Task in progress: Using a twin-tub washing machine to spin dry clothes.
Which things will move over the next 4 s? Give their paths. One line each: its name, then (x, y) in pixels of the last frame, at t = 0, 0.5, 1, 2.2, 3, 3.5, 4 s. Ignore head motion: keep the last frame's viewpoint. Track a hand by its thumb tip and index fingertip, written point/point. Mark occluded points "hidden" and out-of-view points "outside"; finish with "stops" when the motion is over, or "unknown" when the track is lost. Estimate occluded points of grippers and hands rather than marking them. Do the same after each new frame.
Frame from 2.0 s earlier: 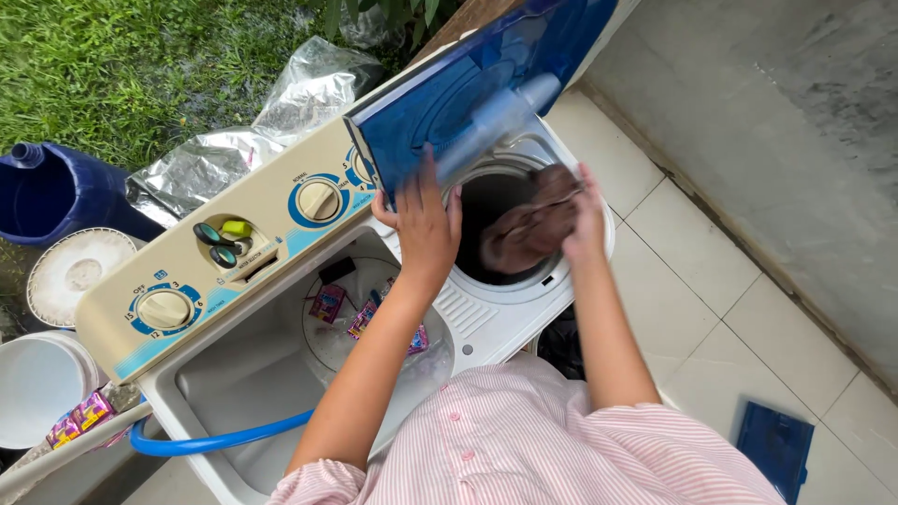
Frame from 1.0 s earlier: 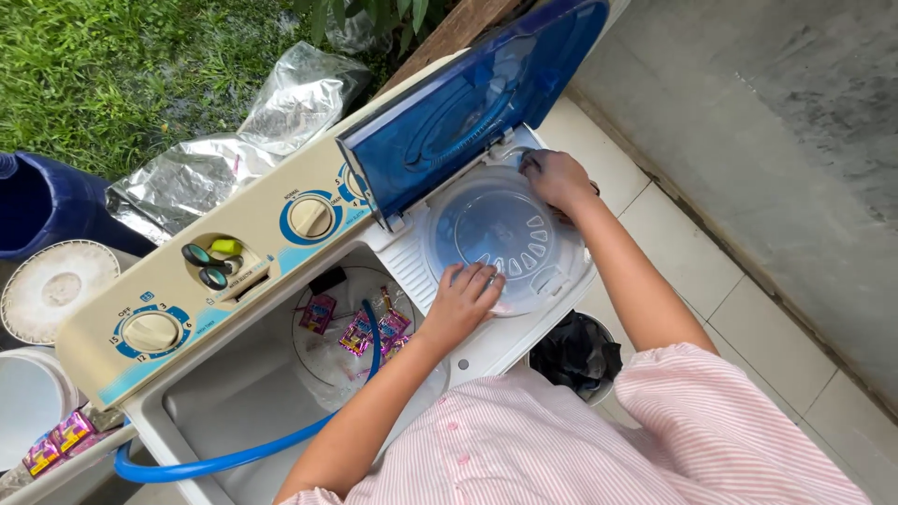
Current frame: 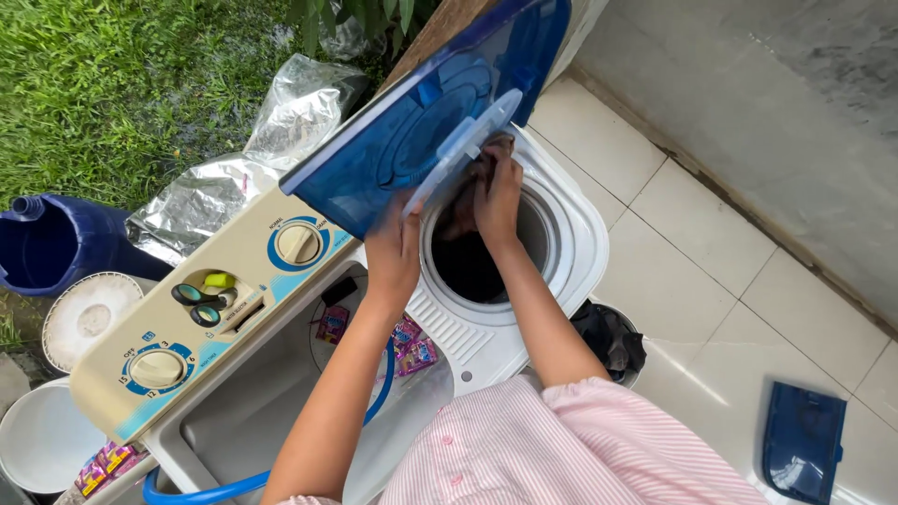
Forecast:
brown cloth: (471, 189) (473, 216) (487, 171) (485, 198) (484, 246) (486, 188) (488, 175)
right hand: (484, 174)/(490, 144) (477, 202)/(472, 187) (496, 181)/(487, 167) (498, 168)/(506, 141) (503, 207)/(489, 206) (518, 154)/(510, 141) (527, 146)/(512, 131)

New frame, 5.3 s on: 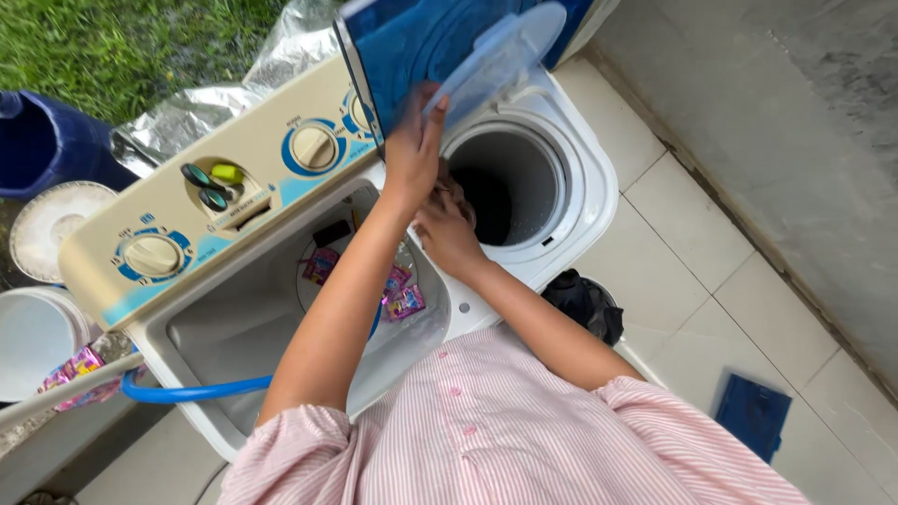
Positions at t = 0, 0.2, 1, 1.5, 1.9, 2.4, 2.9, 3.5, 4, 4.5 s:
brown cloth: (452, 203) (448, 232) (519, 236) (524, 108) (494, 233) (467, 168) (490, 186) (520, 208) (469, 217) (475, 223)
translucent round inner lid: (494, 63) (492, 77) (493, 67) (486, 66) (501, 64) (462, 81) (477, 101) stops
left hand: (442, 101)/(440, 93) (447, 100)/(445, 90) (448, 98)/(448, 88) (439, 100)/(438, 86) (449, 99)/(445, 81) (405, 112)/(397, 87) (422, 135)/(450, 123) (457, 198)/(457, 163) (458, 214)/(461, 194) (460, 197)/(459, 178)
right hand: (418, 226)/(413, 202) (438, 292)/(420, 272) (545, 267)/(540, 251) (544, 136)/(532, 103) (500, 234)/(492, 235) (469, 149)/(462, 149) (454, 135)/(432, 134) (488, 247)/(495, 251) (466, 188)/(456, 194) (441, 177)/(434, 187)

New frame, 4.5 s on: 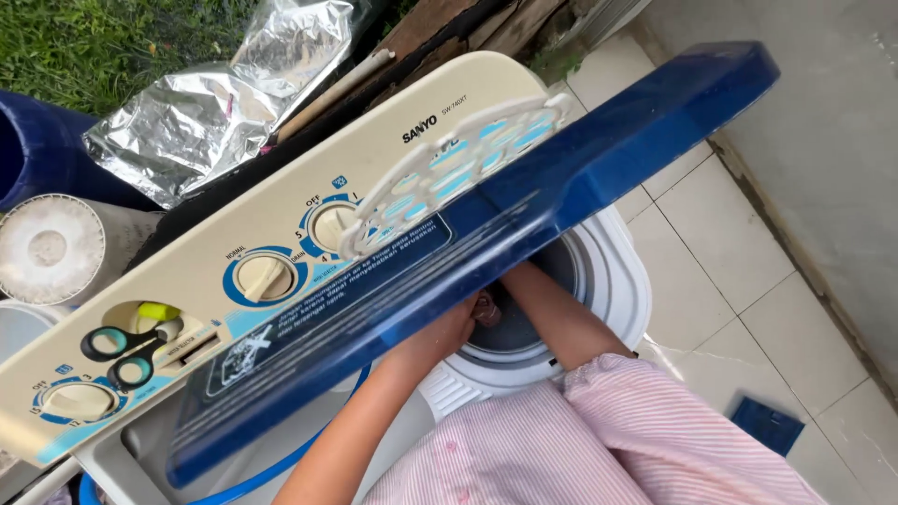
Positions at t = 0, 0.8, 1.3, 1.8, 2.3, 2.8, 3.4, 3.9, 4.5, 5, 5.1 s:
brown cloth: (484, 309) (505, 338) (488, 303) (491, 306) (489, 294) (501, 324) (551, 262) (500, 337) (428, 326) (407, 324) (438, 342)
left hand: (465, 306)/(466, 280) (489, 341)/(483, 315) (472, 323)/(468, 306) (476, 333)/(473, 308) (467, 317)/(468, 303) (489, 359)/(498, 313) (506, 378)/(490, 318) (502, 378)/(479, 314) (401, 412)/(388, 361) (371, 411)/(350, 365) (370, 400)/(349, 363)
right hand: (452, 229)/(442, 235) (465, 318)/(454, 329) (493, 366)/(483, 380) (432, 224)/(426, 253) (456, 243)/(452, 273) (486, 318)/(479, 319) (544, 299)/(544, 279) (485, 313)/(481, 321) (433, 372)/(424, 347) (411, 360)/(415, 329) (437, 375)/(443, 348)

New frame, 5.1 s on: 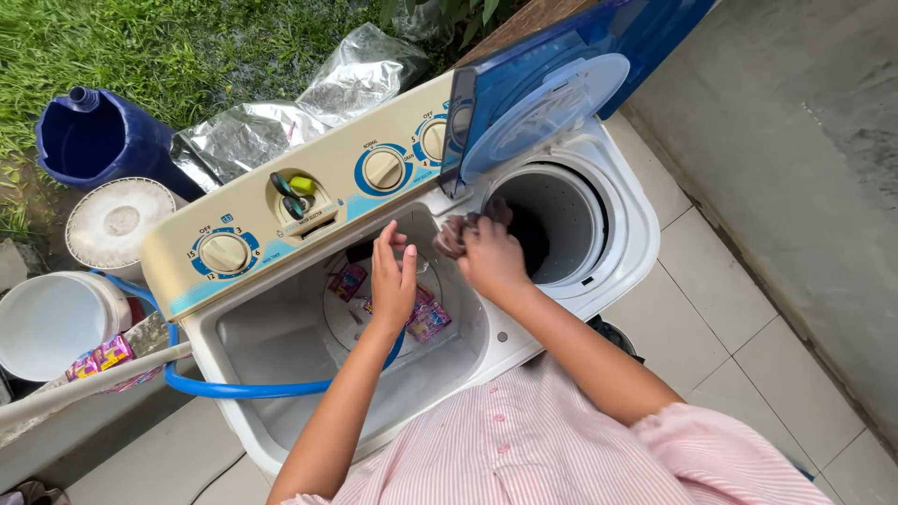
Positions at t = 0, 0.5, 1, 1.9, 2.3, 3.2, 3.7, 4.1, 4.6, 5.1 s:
brown cloth: (463, 229) (439, 197) (473, 239) (580, 168) (600, 130) (601, 251) (605, 202) (573, 214) (569, 235) (528, 242)
translucent round inner lid: (547, 115) (547, 115) (547, 115) (547, 115) (547, 115) (556, 154) (528, 105) stops
left hand: (413, 249)/(398, 224) (447, 259)/(441, 210) (457, 248)/(460, 231) (489, 265)/(479, 223) (500, 231)/(481, 189) (492, 195)/(499, 179) (426, 163)/(417, 154) (446, 111)/(448, 107) (397, 56)/(401, 57) unknown
right hand: (460, 258)/(467, 234) (445, 236)/(452, 217) (463, 282)/(462, 248) (579, 188)/(581, 167) (607, 140)/(612, 125) (605, 265)/(603, 245) (624, 205)/(625, 185) (578, 226)/(582, 201) (571, 246)/(573, 220) (530, 254)/(542, 225)

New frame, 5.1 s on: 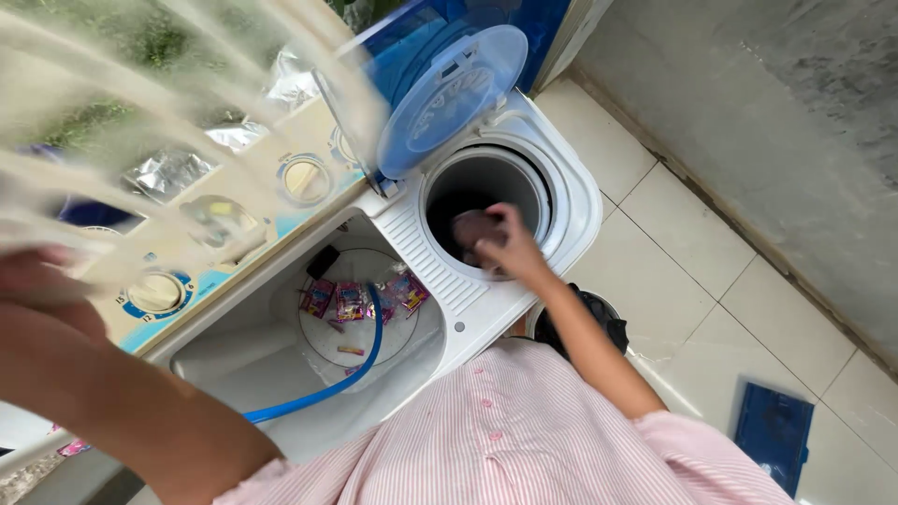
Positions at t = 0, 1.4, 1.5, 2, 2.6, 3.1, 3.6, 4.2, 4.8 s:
brown cloth: (478, 233) (555, 180) (555, 179) (557, 176) (559, 179) (570, 179) (558, 181) (468, 233) (639, 212)
blue hinged washer lid: (449, 67) (449, 67) (449, 67) (449, 67) (449, 67) (449, 67) (449, 67) (449, 67) (521, 170)
white perforated plastic disc: hidden (468, 225) (469, 227) (463, 212) (465, 215) (464, 225) (468, 219) (478, 194) hidden
right hand: (483, 245)/(490, 212) (565, 167)/(561, 158) (564, 167)/(561, 158) (562, 169)/(563, 157) (560, 170)/(561, 157) (572, 176)/(573, 161) (560, 177)/(561, 163) (460, 225)/(461, 225) (672, 199)/(647, 176)

